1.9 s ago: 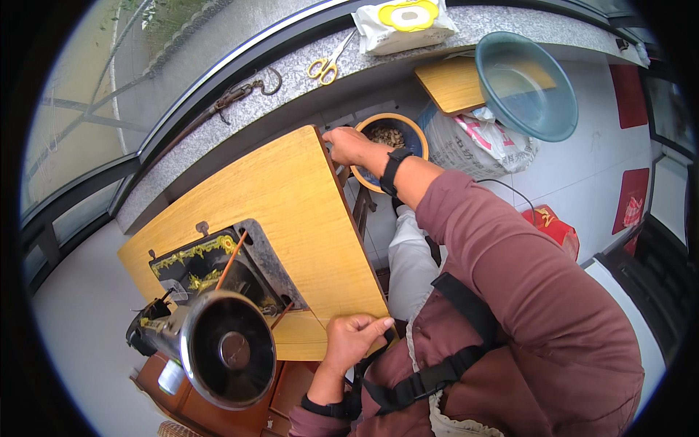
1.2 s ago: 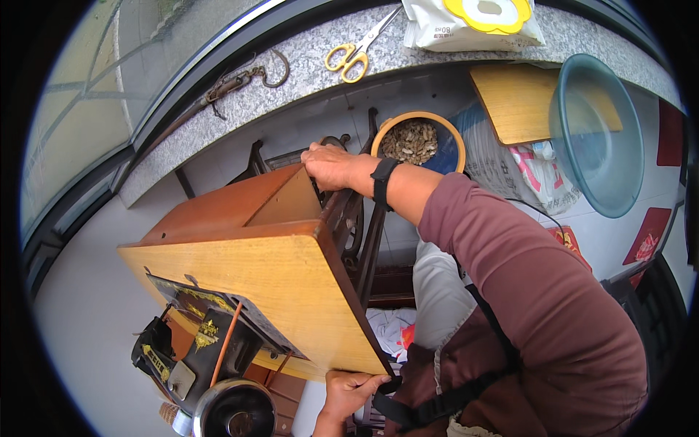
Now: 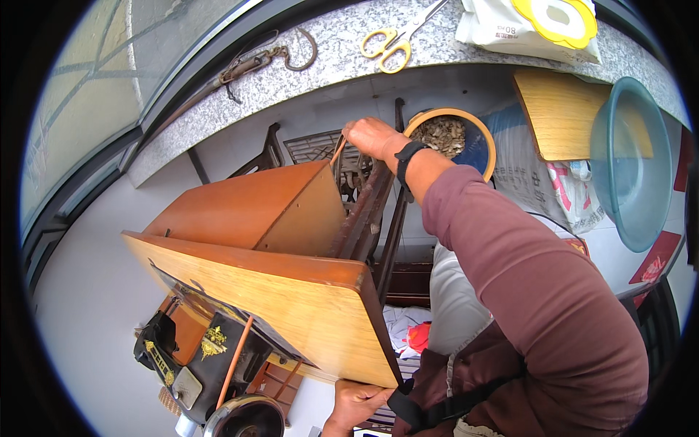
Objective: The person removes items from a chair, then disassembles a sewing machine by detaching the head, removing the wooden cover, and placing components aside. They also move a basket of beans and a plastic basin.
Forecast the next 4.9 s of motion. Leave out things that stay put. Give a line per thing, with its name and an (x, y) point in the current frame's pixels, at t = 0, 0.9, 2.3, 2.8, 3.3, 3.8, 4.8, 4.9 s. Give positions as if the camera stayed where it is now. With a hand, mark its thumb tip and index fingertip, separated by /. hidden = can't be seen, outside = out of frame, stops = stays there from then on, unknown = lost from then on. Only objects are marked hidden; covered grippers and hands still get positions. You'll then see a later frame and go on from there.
black sewing machine head: (197, 377) (197, 377) (197, 377) (197, 377) (197, 377) (197, 377) (182, 373) (180, 371)
orange drive belt: (236, 358) (237, 357) (214, 377) stops
left hand: (393, 387)/(385, 393) (397, 390)/(388, 392) (405, 372)/(396, 381) (410, 376)/(395, 380) (392, 384)/(397, 374) (260, 360)/(273, 355) (167, 361)/(178, 347) (170, 365)/(185, 349)
right hand: (358, 140)/(352, 137) (350, 157)/(352, 153) (471, 196)/(472, 193) (498, 242)/(496, 229) (408, 362)/(418, 328) (410, 340)/(426, 320) outside outside

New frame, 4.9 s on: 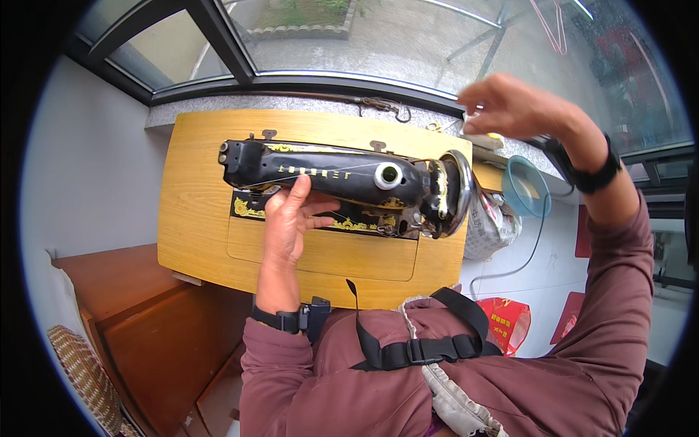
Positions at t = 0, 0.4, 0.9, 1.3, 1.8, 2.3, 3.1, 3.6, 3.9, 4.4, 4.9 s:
black sewing machine head: (333, 177) (327, 178) (317, 179) (310, 178) (313, 180) (317, 159) (320, 148) (321, 155) (316, 159) (312, 158) (310, 165)
narrow hinged wooden flap: (325, 256) (325, 256) (325, 256) (325, 256) (325, 256) (325, 256) (325, 256) (325, 256) (278, 253) (282, 261) (282, 249)
left hand: (304, 176)/(320, 181) (313, 181)/(326, 189) (325, 196)/(327, 185) (323, 196)/(327, 184) (337, 207)/(326, 183) (340, 185)/(323, 162) (339, 167)/(325, 151) (336, 189)/(339, 175) (332, 263)/(330, 261) (326, 267)/(329, 263) (315, 272)/(317, 253)
right hand: (467, 131)/(466, 110) (347, 162)/(356, 153) (326, 192)/(335, 190) (329, 189)/(323, 194) (324, 179)/(314, 199) (327, 157)/(320, 179) (336, 147)/(327, 166) (330, 154)/(322, 171) (333, 163)/(328, 175) (331, 163)/(324, 174) (331, 172)/(328, 179)

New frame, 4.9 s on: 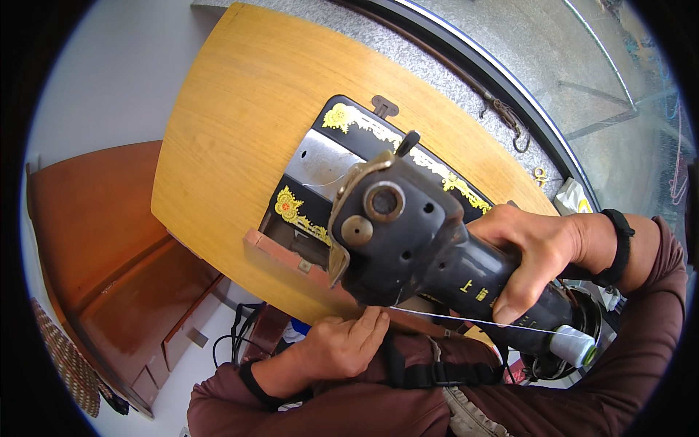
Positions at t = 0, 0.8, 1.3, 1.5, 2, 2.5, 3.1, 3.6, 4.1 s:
black sewing machine head: (467, 279) (392, 290) (387, 275) (384, 269) (382, 238) (403, 243) stops
narrow hinged wooden flap: (333, 286) (321, 314) (312, 318) (311, 317) (313, 320) (358, 314) (382, 292) (410, 309) (410, 309)
left hand: (369, 335)/(380, 315) (347, 365)/(356, 351) (339, 374)/(347, 365) (336, 377)/(343, 369) (335, 376)/(343, 368) (351, 347)/(368, 333) (371, 290)/(379, 267) (420, 312)/(449, 293) (501, 306)/(536, 285)
right hand: (493, 319)/(469, 290) (409, 321)/(411, 290) (394, 300)/(403, 272) (393, 291)/(402, 264) (390, 256)/(402, 236) (431, 259)/(436, 231) (529, 319)/(532, 307) (519, 316)/(517, 308) (561, 293)/(547, 289)

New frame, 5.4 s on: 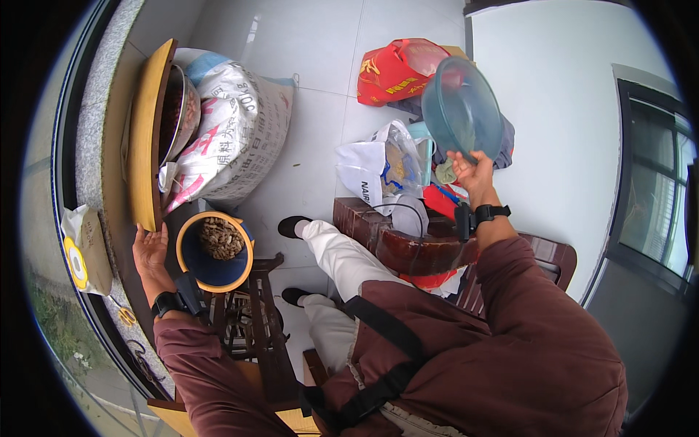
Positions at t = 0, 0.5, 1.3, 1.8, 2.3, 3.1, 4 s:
teal plastic basin: (462, 111) (425, 156) (386, 97) (226, 39) (120, 109) stops
wide wooden cover board: (149, 137) (146, 127) (132, 148) (48, 288) outside outside outside
left hand: (138, 221)/(153, 223) (125, 202)/(131, 204) (122, 228)/(124, 218) outside/(125, 417) outside outside outside
right hand: (471, 152)/(461, 149) (434, 187)/(425, 189) (403, 143)/(399, 138) (288, 79)/(284, 79) (164, 124)/(169, 119) (102, 262)/(116, 249) (193, 436)/(197, 430)

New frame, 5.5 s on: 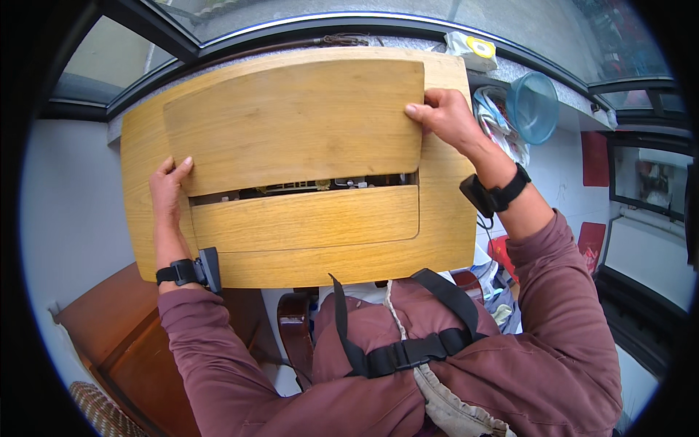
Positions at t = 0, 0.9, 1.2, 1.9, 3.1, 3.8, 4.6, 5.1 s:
wide wooden cover board: (300, 123) (299, 131) (296, 134) (298, 135) (301, 135) (296, 136) (296, 139) (286, 127)
left hand: (190, 157)/(189, 161) (195, 159)/(186, 172) (197, 160)/(188, 176) (200, 162)/(197, 160) (202, 164)/(186, 177) (198, 170)/(187, 176) (280, 212)/(289, 213) (299, 189)/(311, 189)
right hand: (407, 105)/(412, 109) (405, 112)/(412, 118) (407, 112)/(412, 118) (408, 114)/(414, 120) (404, 122)/(423, 129) (394, 101)/(408, 97) (345, 81)/(382, 89) (366, 75)/(395, 89)

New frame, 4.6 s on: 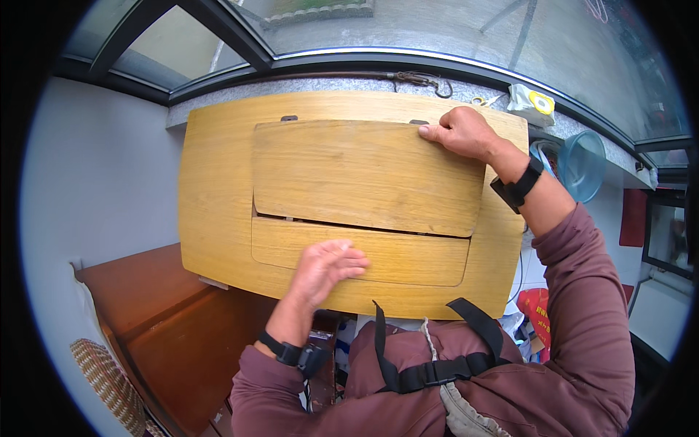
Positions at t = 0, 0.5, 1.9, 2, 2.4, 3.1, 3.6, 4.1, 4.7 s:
wide wooden cover board: (367, 176) (361, 165) (378, 127) (382, 133) (388, 155) (379, 166) (366, 166) (365, 152) (371, 175)
left hand: (342, 241)/(349, 243) (365, 225)/(375, 225) (322, 79)/(295, 89) (338, 87)/(307, 96) (369, 116)/(340, 109) (346, 114)/(335, 98) (257, 175)/(242, 163) (232, 148)/(218, 134) (261, 159)/(247, 149)
right hand: (421, 130)/(452, 142) (441, 129)/(464, 144) (551, 115)/(548, 72) (512, 111)/(512, 80) (475, 153)/(481, 157) (396, 112)/(422, 114) (391, 110)/(425, 119) (417, 91)/(444, 105) (407, 125)/(429, 135)

